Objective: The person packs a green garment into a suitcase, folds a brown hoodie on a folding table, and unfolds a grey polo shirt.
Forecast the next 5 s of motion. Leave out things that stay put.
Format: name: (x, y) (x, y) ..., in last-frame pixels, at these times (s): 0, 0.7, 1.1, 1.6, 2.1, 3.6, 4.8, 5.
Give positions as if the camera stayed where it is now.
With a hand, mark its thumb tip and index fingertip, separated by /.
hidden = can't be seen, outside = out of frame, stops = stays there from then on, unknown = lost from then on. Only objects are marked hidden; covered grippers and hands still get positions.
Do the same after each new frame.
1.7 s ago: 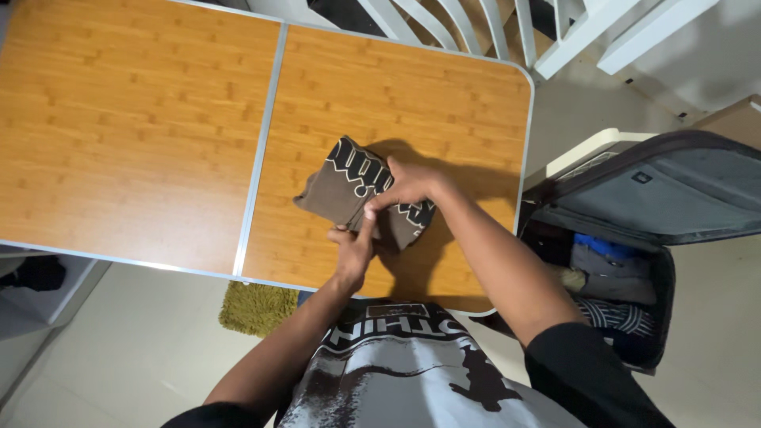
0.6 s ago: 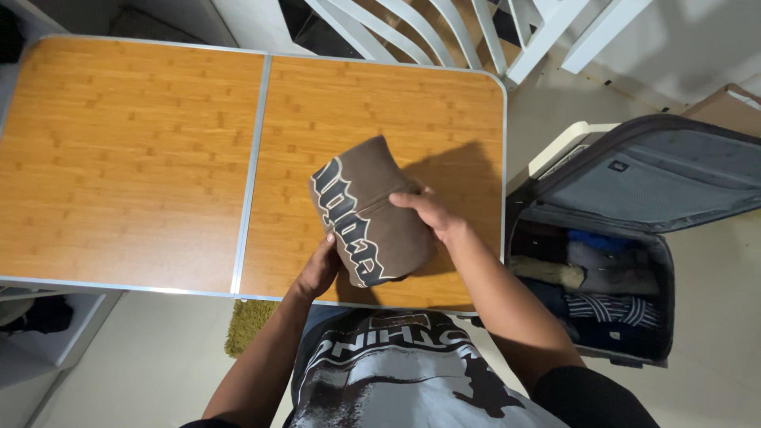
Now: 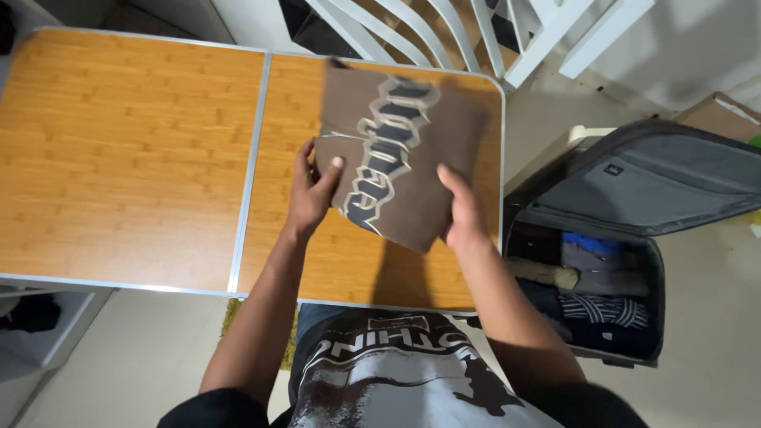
brown zip hoodie with lettering: (398, 155) (425, 218) (401, 219) (405, 230) (418, 231) (304, 169) (11, 99) outside
left hand: (334, 163)/(316, 145) (374, 203)/(349, 170) (410, 254)/(385, 212) (368, 234)/(351, 231) (381, 269)/(371, 229) (303, 231)/(283, 180) (76, 158)/(41, 121) (62, 155)/(29, 114)
right hand: (444, 172)/(429, 161) (462, 225)/(489, 188) (418, 247)/(440, 218) (442, 227)/(440, 231) (435, 263)/(461, 227) (322, 214)/(340, 178) (80, 154)/(74, 112) (66, 147)/(61, 105)

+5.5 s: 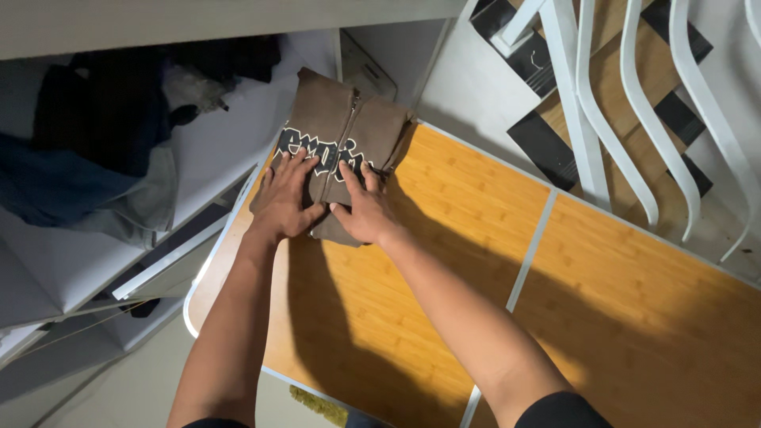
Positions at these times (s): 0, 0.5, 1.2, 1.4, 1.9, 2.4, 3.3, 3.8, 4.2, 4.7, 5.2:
brown zip hoodie with lettering: (334, 156) (328, 157) (386, 222) stops
left hand: (325, 211)/(315, 157) (323, 200)/(307, 150) (473, 393)/(474, 350) (481, 404)/(493, 361) outside outside outside outside outside outside outside
right hand: (334, 207)/(344, 160) (353, 227)/(361, 190) (469, 366)/(473, 342) (508, 401)/(509, 373) outside outside outside outside outside outside outside

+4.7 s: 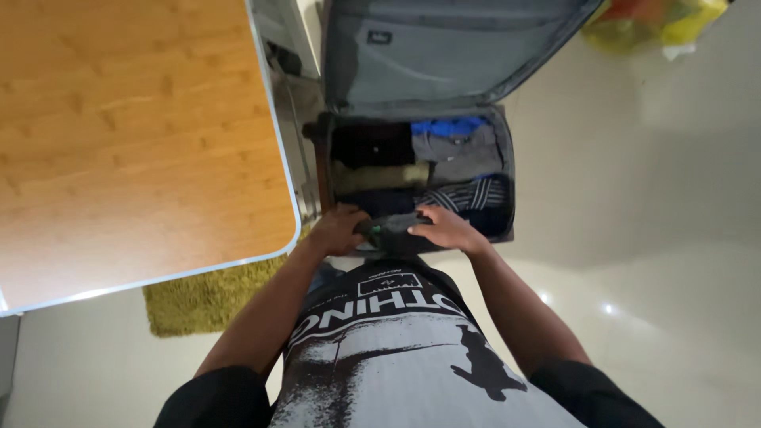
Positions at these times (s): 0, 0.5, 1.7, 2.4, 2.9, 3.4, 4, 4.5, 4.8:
grey polo shirt with green placket: (390, 233) (387, 208) (111, 345) outside outside outside outside outside outside
left hand: (364, 239)/(369, 215) (332, 201)/(335, 185) (59, 372)/(68, 356) outside outside outside outside outside outside
right hand: (414, 230)/(421, 211) (435, 198)/(424, 187) (127, 308)/(129, 297) outside outside outside outside outside outside

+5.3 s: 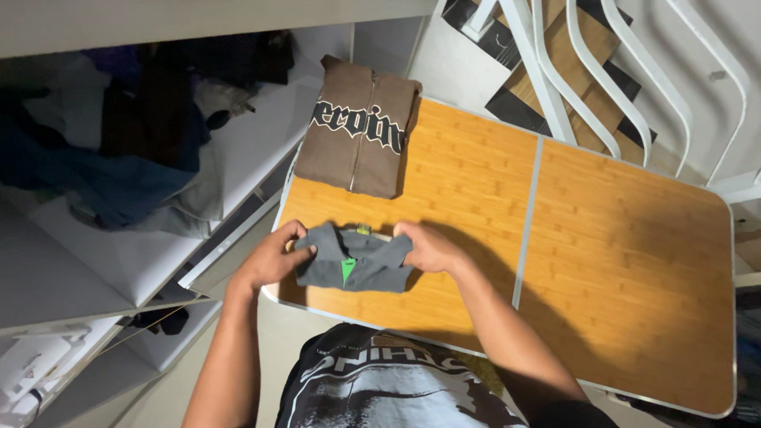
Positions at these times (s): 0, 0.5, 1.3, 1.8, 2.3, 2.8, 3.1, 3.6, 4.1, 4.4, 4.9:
grey polo shirt with green placket: (353, 259) (355, 247) (366, 243) (372, 238) (382, 248) (374, 233) (373, 248) (356, 215) (363, 226) (359, 237) (356, 192)
left hand: (312, 252)/(302, 243) (312, 269)/(308, 249) (343, 263)/(330, 262) (342, 259)/(341, 259) (358, 254)/(370, 245) (299, 211)/(297, 213) (322, 230)/(320, 233) (305, 227)/(285, 230) (336, 208)/(303, 176) (327, 211)/(324, 204) (303, 183)/(267, 157)
right hand: (397, 259)/(397, 242) (408, 272)/(401, 251) (399, 266)/(413, 271) (408, 261)/(405, 255) (412, 250)/(399, 226) (452, 219)/(455, 204) (423, 233)/(422, 230) (405, 226)/(407, 209) (422, 206)/(431, 216) (410, 222)/(409, 223) (411, 181)/(445, 155)

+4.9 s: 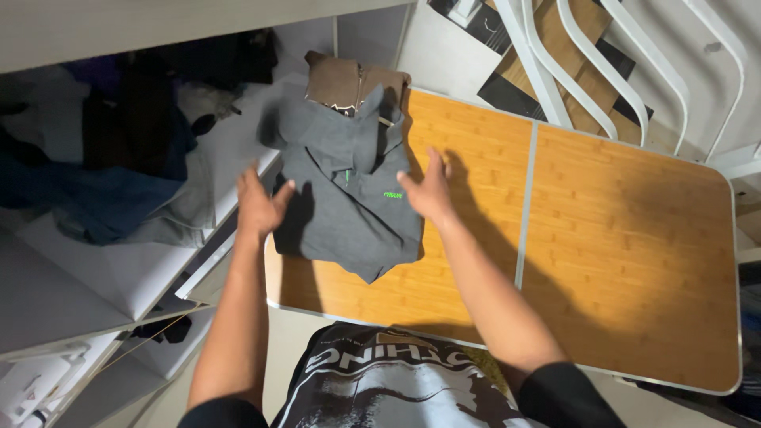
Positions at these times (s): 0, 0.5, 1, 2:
grey polo shirt with green placket: (346, 190) (346, 196) (343, 199) (331, 205)
left hand: (292, 185)/(253, 162) (298, 249)/(281, 248) (287, 252)/(267, 242) (290, 263)/(266, 242)
right hand: (400, 175)/(433, 146) (404, 231)/(405, 231) (404, 243)/(397, 239) (400, 274)/(401, 271)

